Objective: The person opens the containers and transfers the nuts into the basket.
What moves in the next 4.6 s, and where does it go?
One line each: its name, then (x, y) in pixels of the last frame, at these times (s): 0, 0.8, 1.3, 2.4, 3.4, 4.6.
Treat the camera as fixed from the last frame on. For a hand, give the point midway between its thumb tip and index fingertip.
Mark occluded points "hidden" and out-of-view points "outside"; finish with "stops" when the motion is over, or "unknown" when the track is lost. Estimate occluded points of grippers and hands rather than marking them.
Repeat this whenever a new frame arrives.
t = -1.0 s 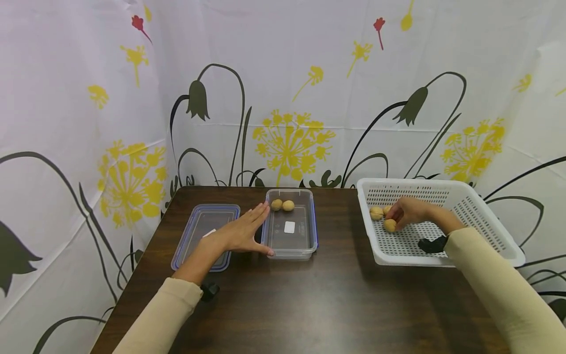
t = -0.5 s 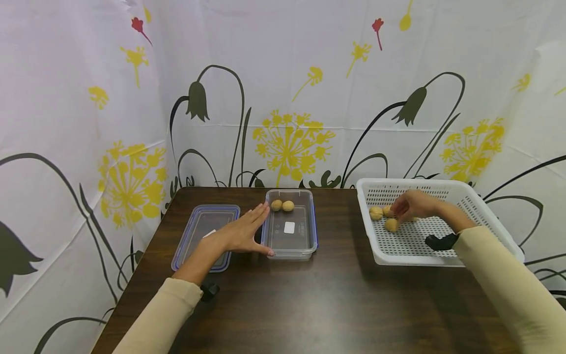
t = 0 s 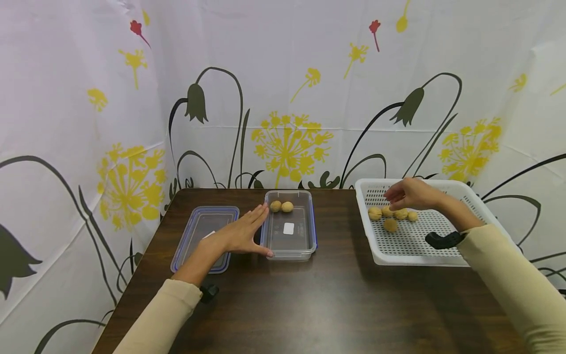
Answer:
tan walnut: (287, 206) (287, 206) (287, 206) (287, 206) (284, 213) (276, 224)
right hand: (373, 204) (332, 199) (301, 204) (278, 208) (274, 219) (267, 227)

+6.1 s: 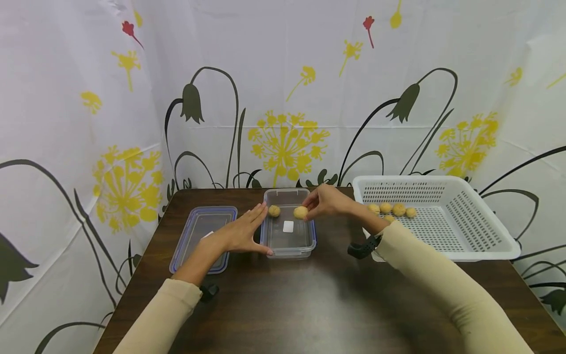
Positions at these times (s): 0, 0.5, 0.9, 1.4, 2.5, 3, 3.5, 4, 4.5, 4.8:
tan walnut: (301, 212) (326, 209) (349, 207) (379, 203) (404, 219) stops
right hand: (293, 215) (318, 211) (341, 210) (369, 206) (394, 220) (391, 223) (392, 220) (389, 206) (371, 199) (357, 199)

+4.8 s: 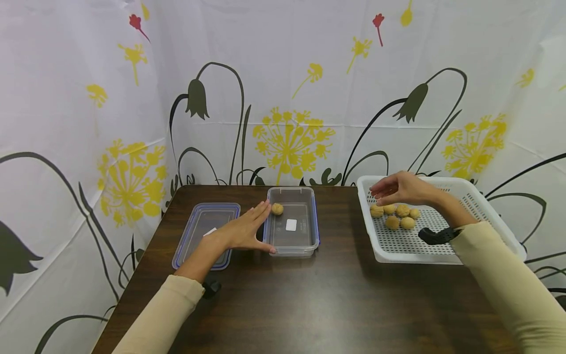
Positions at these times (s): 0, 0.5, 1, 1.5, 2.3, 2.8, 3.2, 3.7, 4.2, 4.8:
tan walnut: (278, 208) (278, 208) (278, 208) (278, 208) (278, 208) (277, 210) (277, 213) (278, 215) (280, 216) (290, 208)
right hand: (362, 198) (333, 197) (304, 198) (283, 200) (273, 209) (269, 212) (268, 214) (267, 216) (269, 218) (279, 211)

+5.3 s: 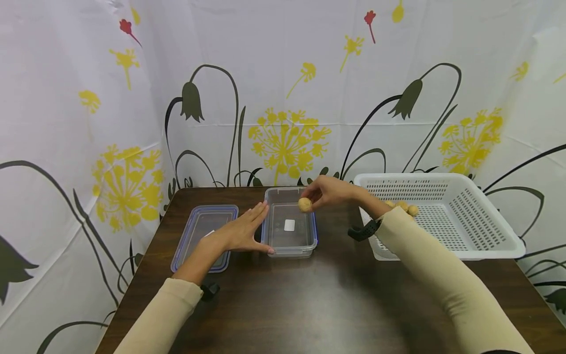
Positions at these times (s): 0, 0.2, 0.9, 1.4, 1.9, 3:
tan walnut: (305, 205) (317, 202) (361, 197) (387, 192) (411, 195) (426, 213)
right hand: (294, 206) (305, 204) (348, 198) (373, 194) (397, 198) (414, 215)

